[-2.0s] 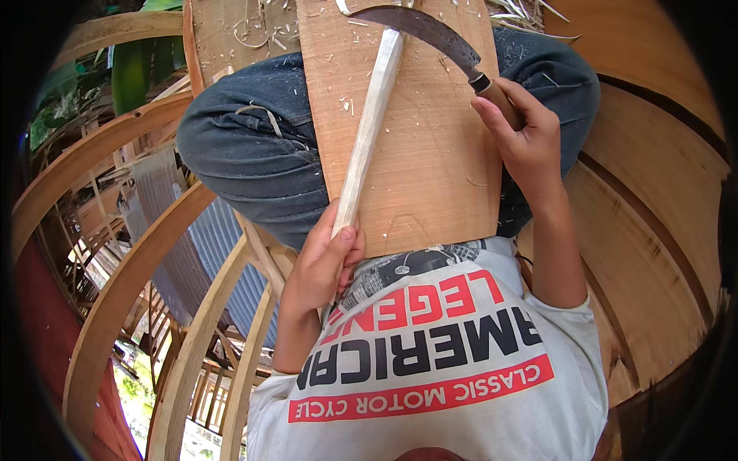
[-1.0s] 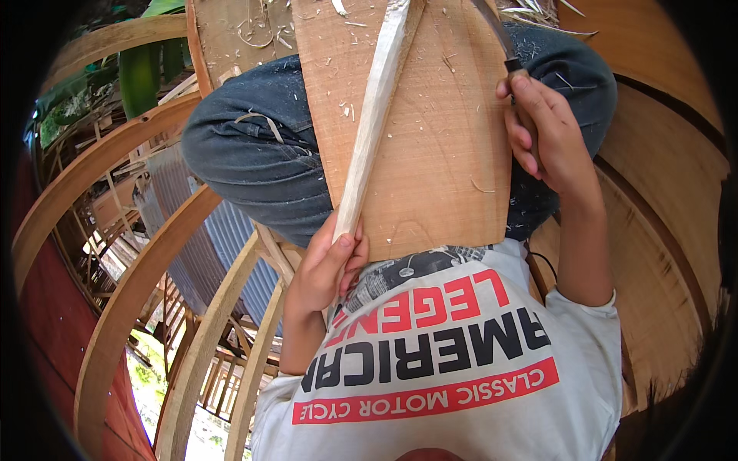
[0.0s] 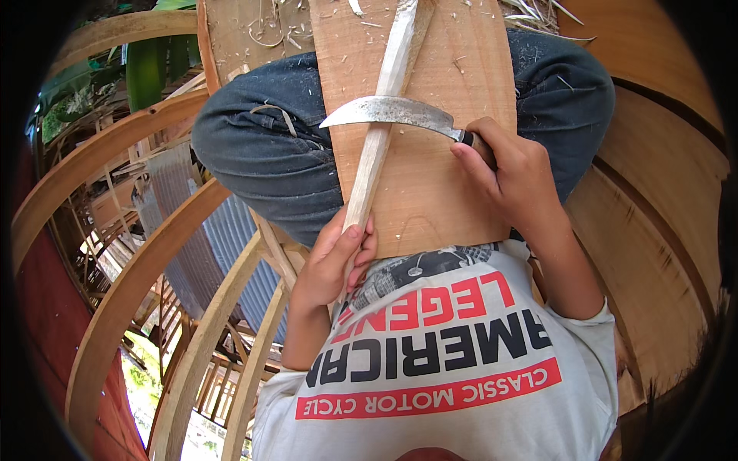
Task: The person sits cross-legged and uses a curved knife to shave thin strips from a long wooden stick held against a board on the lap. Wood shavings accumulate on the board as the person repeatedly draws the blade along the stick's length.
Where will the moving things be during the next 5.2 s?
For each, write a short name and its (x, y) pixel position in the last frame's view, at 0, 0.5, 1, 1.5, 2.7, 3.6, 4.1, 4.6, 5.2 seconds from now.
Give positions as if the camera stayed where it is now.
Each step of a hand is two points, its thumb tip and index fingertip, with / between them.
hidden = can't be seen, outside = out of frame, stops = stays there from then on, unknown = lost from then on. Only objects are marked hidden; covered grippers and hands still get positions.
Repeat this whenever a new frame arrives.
curved knife with wooden handle: (424, 115) (440, 68) (472, 28) (474, 122) (449, 116) (432, 142) (428, 156) (431, 131) (485, 44)
long shaved wooden stick: (408, 23) (410, 20) (409, 28) (437, 26) (419, 37) (414, 45) (409, 52) (400, 54) (395, 59)
left hand: (352, 221)/(372, 231) (358, 218)/(376, 230) (358, 220)/(378, 229) (372, 236)/(365, 226) (368, 236)/(357, 223) (369, 239)/(357, 228) (366, 236)/(356, 223) (363, 232)/(356, 221) (360, 235)/(356, 227)
right hand: (454, 148)/(476, 144) (469, 97)/(503, 102) (492, 70)/(518, 85) (490, 155)/(520, 167) (471, 131)/(513, 144) (456, 165)/(502, 174) (449, 174)/(495, 176) (452, 146)/(500, 149) (487, 70)/(528, 104)

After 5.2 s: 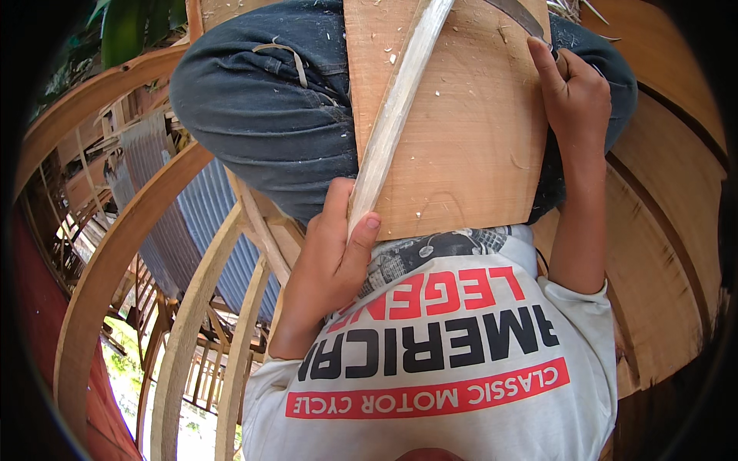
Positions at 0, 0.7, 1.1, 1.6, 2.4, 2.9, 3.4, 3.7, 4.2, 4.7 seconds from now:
curved knife with wooden handle: (525, 20) (461, 100) (471, 84) (503, 26) (513, 46) (522, 36) (463, 96) (511, 40) (466, 62) (509, 50)
long shaved wooden stick: (435, 14) (444, 22) (446, 22) (434, 36) (438, 21) (437, 9) (438, 4) (430, 13) (450, 0) outside
left hand: (376, 211)/(367, 200) (388, 213)/(369, 192) (392, 211)/(370, 187) (391, 210)/(369, 187) (385, 211)/(365, 193) (382, 214)/(362, 197) (376, 212)/(359, 195) stops
right hand: (527, 46)/(558, 88) (483, 126)/(532, 140) (489, 106)/(540, 119) (520, 52)/(564, 76) (548, 92)/(527, 98) (530, 87)/(536, 82) (528, 107)/(514, 134) (531, 98)/(510, 117) (511, 114)/(499, 137) (548, 102)/(531, 127)

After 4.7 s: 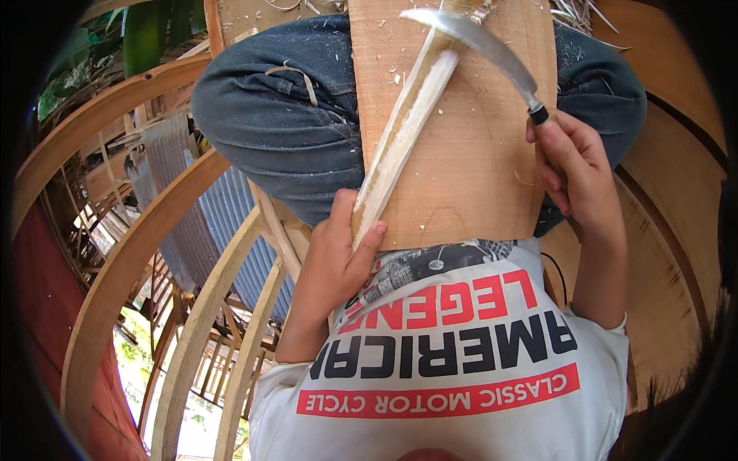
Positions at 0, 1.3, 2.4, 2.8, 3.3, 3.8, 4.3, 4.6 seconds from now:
curved knife with wooden handle: (511, 67) (503, 61) (504, 63) (510, 59) (515, 71) (508, 72) (552, 53) (501, 104)
long shaved wooden stick: (459, 9) (455, 21) (457, 5) (461, 8) (472, 13) (472, 18) (473, 1) outside
right hand: (549, 118)/(533, 144) (519, 120)/(519, 117) (534, 127)/(531, 136) (530, 125)/(514, 140) (542, 119)/(526, 133) (521, 119)/(512, 150) (548, 97)/(546, 101) (529, 160)/(525, 184)

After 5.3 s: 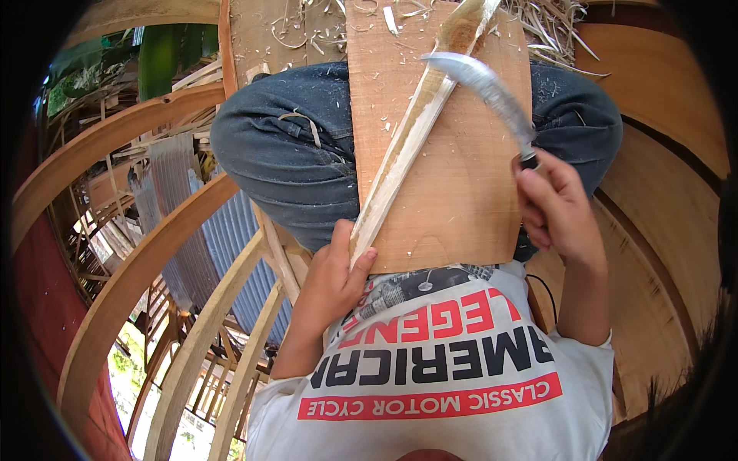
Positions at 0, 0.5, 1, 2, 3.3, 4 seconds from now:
curved knife with wooden handle: (509, 111) (483, 109) (529, 92) (477, 126) (590, 71) (607, 81)
long shaved wooden stick: (460, 37) (459, 38) (443, 40) (453, 47) outside outside
left hand: (370, 249)/(355, 238) (371, 246)/(357, 235) (356, 252)/(346, 242) (356, 297)/(338, 282) (420, 339)/(416, 300) (419, 306)/(404, 283)
right hand: (520, 171)/(511, 180) (500, 157)/(493, 173) (531, 154)/(529, 155) (535, 157)/(516, 171) (561, 136)/(557, 133) (556, 150)/(563, 146)

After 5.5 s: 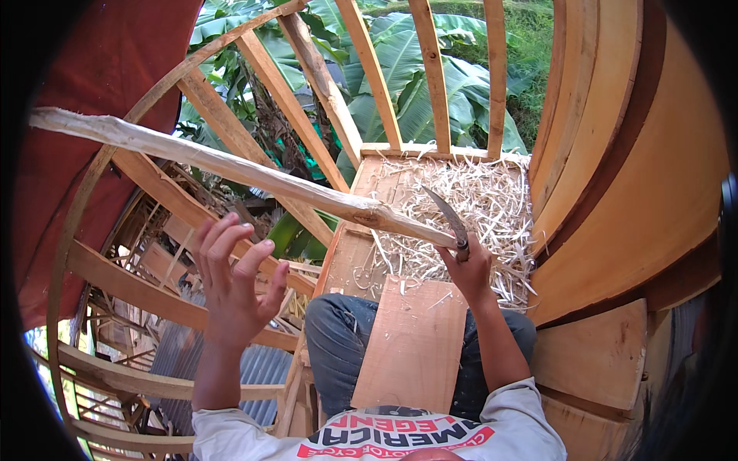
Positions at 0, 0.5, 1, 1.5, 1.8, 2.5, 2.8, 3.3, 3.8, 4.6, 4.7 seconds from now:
curved knife with wooden handle: (455, 225) (454, 238) (454, 229) (457, 235) (435, 281) (419, 333) (475, 269) (415, 335) (474, 253) (405, 348) (406, 346)
long shaved wooden stick: (288, 187) (318, 316) (389, 319) (380, 336) (388, 345) (404, 337) (401, 343) (400, 341) (399, 348) (388, 351) (393, 350)
left hand: (275, 264)/(264, 244) (260, 345)/(253, 339) (354, 384)/(333, 381) (347, 389)/(339, 395) (354, 389)/(344, 394) (361, 392)/(347, 396) (362, 392)/(347, 397) (363, 394)/(347, 399) (363, 394)/(348, 399) (339, 384)/(332, 401) (338, 381)/(330, 400)
right hand: (436, 247)/(452, 241) (441, 259)/(450, 241) (448, 251)/(456, 250) (442, 263)/(455, 254) (435, 300)/(442, 305) (421, 339)/(447, 341) (466, 288)/(486, 303) (415, 343)/(444, 345) (459, 279)/(481, 295) (408, 356)/(430, 355) (407, 355)/(432, 356)

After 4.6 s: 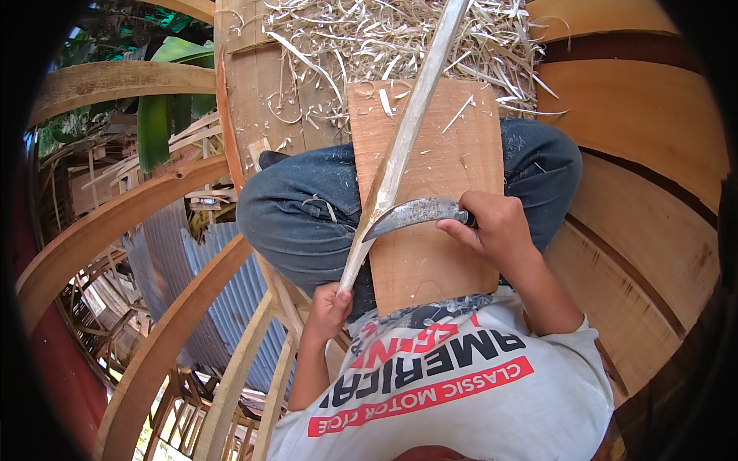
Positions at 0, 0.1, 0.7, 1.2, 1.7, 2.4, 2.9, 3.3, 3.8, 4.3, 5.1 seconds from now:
curved knife with wooden handle: (424, 211) (424, 207) (422, 158) (410, 182) (430, 224) (481, 155) (451, 204) (452, 175) (544, 72) (446, 207) (539, 84)
long shaved wooden stick: (381, 203) (388, 201) (364, 197) (361, 193) (405, 236) (415, 225) (408, 229) (410, 225) (414, 239) (403, 243) (414, 250)
left hand: (347, 290)/(347, 308) (344, 288)/(345, 309) (333, 281)/(342, 307) (332, 284)/(346, 312) (356, 314)/(365, 336) (366, 313)/(370, 340) (361, 314)/(370, 338) (362, 314)/(374, 340) (364, 319)/(371, 345) (369, 327)/(369, 341) (375, 332)/(373, 336)
right hand: (438, 227)/(467, 213) (436, 225)/(468, 213) (430, 173)/(477, 172) (421, 201)/(461, 200) (448, 240)/(472, 238) (496, 166)/(525, 182) (468, 217)/(496, 220) (462, 188)/(500, 186) (538, 81)/(560, 106) (456, 223)/(493, 219) (538, 101)/(560, 128)

